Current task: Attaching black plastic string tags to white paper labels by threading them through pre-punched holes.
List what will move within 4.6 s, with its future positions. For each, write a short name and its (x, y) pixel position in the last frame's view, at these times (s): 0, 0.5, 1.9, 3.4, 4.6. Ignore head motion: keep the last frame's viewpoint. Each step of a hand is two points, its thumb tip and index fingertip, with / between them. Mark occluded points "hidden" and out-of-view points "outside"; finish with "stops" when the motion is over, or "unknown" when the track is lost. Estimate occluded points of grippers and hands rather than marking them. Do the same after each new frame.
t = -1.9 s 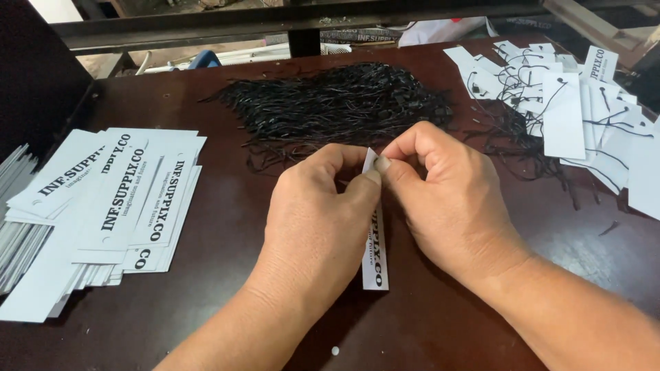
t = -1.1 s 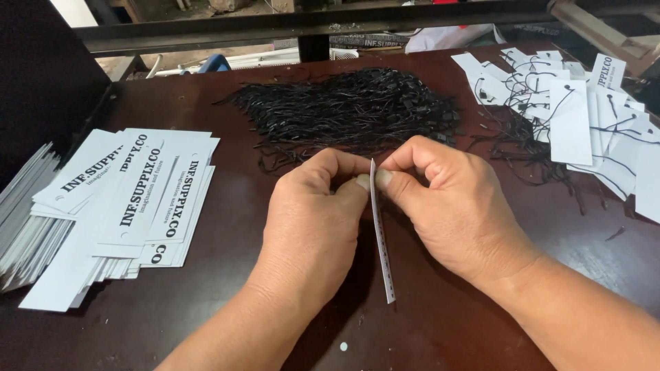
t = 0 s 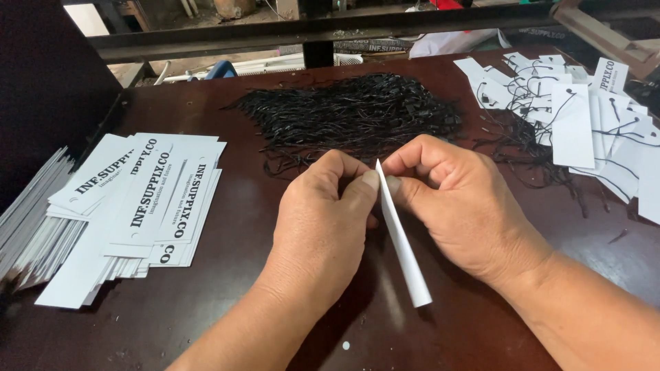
white paper label: (402, 235) (383, 232) (589, 136) (576, 147) (576, 147)
black plastic string tag: hidden (371, 192) (562, 107) (554, 122) (554, 122)
left hand: (370, 175)/(374, 195) (354, 172)/(361, 194) (386, 195)/(387, 208) (336, 182)/(339, 196) (342, 184)/(343, 197)
right hand: (380, 182)/(381, 181) (377, 197)/(368, 187) (610, 122)/(614, 91) (464, 174)/(448, 169) (465, 160)/(453, 156)

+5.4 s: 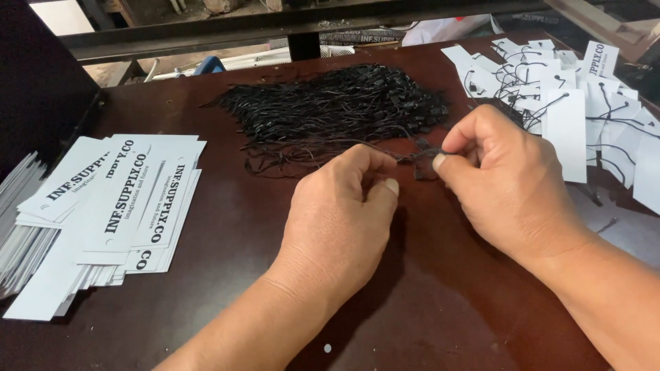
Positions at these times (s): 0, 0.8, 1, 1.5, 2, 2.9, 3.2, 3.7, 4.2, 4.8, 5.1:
white paper label: (124, 201) (124, 201) (124, 201) (124, 201) (124, 201) (124, 201) (124, 201) (126, 199) (129, 197) (106, 166) (170, 147)
left hand: (386, 184)/(396, 175) (384, 178)/(391, 142) (399, 160)/(409, 154) (317, 139)/(326, 148) (308, 140)/(310, 152) (365, 184)/(371, 158) (364, 185)/(375, 162) (183, 158)/(160, 151) (136, 175)/(117, 170) (112, 136)/(115, 156) (183, 139)/(176, 146)
right hand: (444, 161)/(452, 158) (421, 165)/(420, 160) (419, 148)/(423, 137) (501, 122)/(505, 117) (527, 120)/(528, 109) (379, 193)/(374, 187) (379, 197)/(385, 198) (392, 185)/(398, 194) stops

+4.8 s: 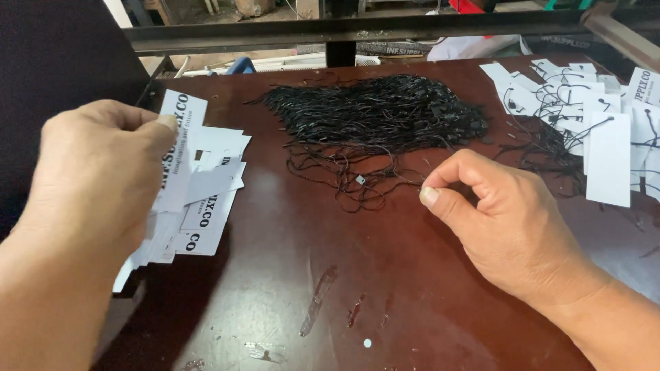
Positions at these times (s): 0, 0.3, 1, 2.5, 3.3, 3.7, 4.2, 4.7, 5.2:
white paper label: (175, 150) (235, 138) (388, 134) (478, 115) (448, 122) (441, 130) (416, 136) (404, 138) (512, 81)
black plastic string tag: (406, 184) (407, 185) (431, 182) (434, 182) hidden hidden hidden (444, 182) (495, 161)
left hand: (174, 125)/(175, 143) (239, 132)/(232, 138) (391, 182)/(393, 168) (423, 172)/(429, 181) (434, 183)/(438, 179) (445, 177)/(437, 184) (436, 179)/(422, 186) (423, 176)/(408, 188) (336, 146)/(346, 164)
right hand: (434, 194)/(437, 204) (432, 193)/(435, 203) (439, 184)/(437, 189) (442, 181)/(446, 182) (440, 181)/(447, 190) (445, 185)/(444, 188) (446, 177)/(438, 196) (464, 171)/(459, 188) (547, 134)/(532, 144)

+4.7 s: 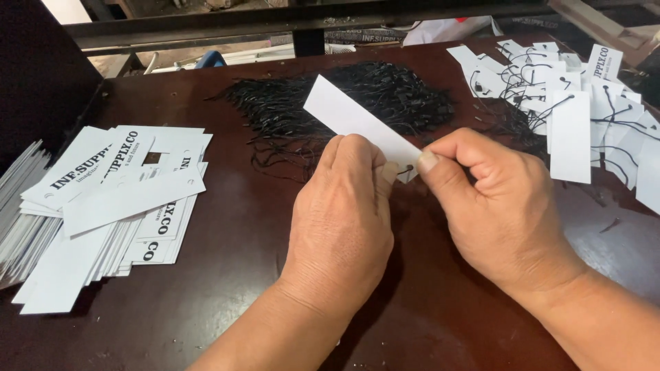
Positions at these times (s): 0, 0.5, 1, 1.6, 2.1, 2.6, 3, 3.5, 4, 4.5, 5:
white paper label: (363, 128) (470, 63) (548, 48) (505, 78) stops
black plastic string tag: (404, 171) (456, 146) (520, 113) (510, 103) stops
left hand: (387, 165)/(373, 179) (295, 140)/(308, 158) (342, 161)/(340, 183) (301, 158)/(309, 151) (335, 171)/(342, 179) (405, 215)/(395, 220) (322, 165)/(334, 162) (330, 168)/(344, 172) (331, 169)/(345, 171) (334, 171)/(346, 178) (336, 171)/(347, 178)
right hand: (428, 158)/(425, 175) (508, 116)/(495, 127) (578, 96)/(569, 101) (587, 83)/(594, 71) (435, 174)/(424, 165) (431, 176)/(416, 163) (416, 180)/(403, 161) (403, 168)/(413, 169) (398, 164)/(406, 165) (403, 171)/(398, 173) (406, 165)/(411, 174)

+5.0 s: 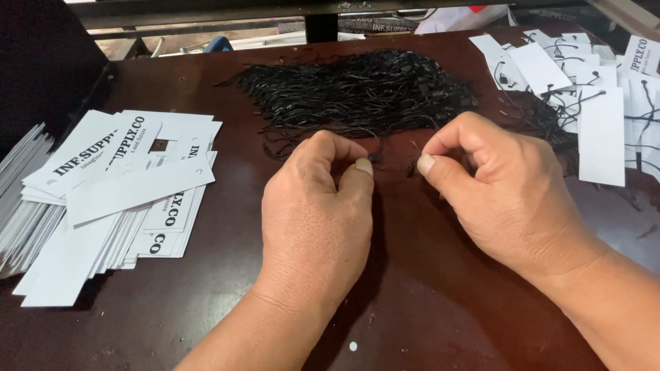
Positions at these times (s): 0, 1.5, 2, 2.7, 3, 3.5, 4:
left hand: (356, 165)/(367, 172) (387, 183)/(384, 171) (387, 183)/(387, 172) (424, 155)/(424, 160) (378, 130)/(382, 144) (349, 128)/(359, 138) (339, 141)/(351, 140)
right hand: (430, 160)/(434, 170) (420, 169)/(420, 165) (411, 160)/(407, 157) (447, 142)/(450, 137) (521, 101)/(515, 112) (581, 93)/(575, 94) (599, 99)/(590, 94)

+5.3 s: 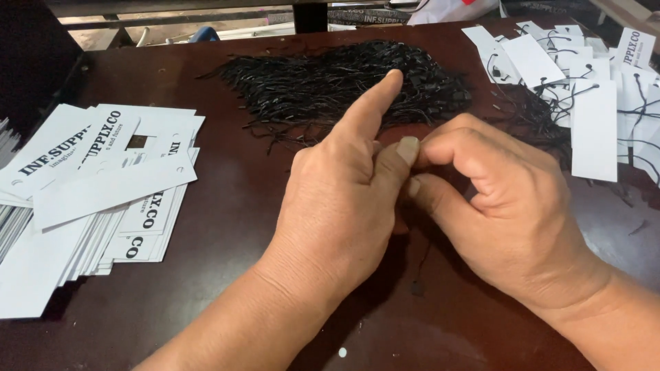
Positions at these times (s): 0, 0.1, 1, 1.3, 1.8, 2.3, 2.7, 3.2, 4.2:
white paper label: (115, 190) (115, 190) (152, 177) (157, 172) (199, 160) (407, 223) (402, 227) (428, 240) (460, 163)
black plastic string tag: (424, 247) (424, 248) (437, 217) (440, 215) (440, 217) (435, 239) (432, 240) (424, 204) (410, 142)
left hand: (405, 145)/(399, 76) (407, 148)/(405, 84) (191, 179)/(153, 162) (187, 173)/(158, 166) (259, 125)/(247, 140) (411, 130)/(420, 178) (419, 152)/(438, 157) (420, 160)/(416, 169) (374, 155)/(359, 171)
right hand: (412, 175)/(417, 170) (411, 177)/(419, 178) (471, 126)/(462, 134) (461, 132)/(455, 146) (445, 147)/(449, 156) (425, 159)/(434, 164) (428, 153)/(437, 165) (433, 159)/(422, 169) (485, 123)/(491, 90)

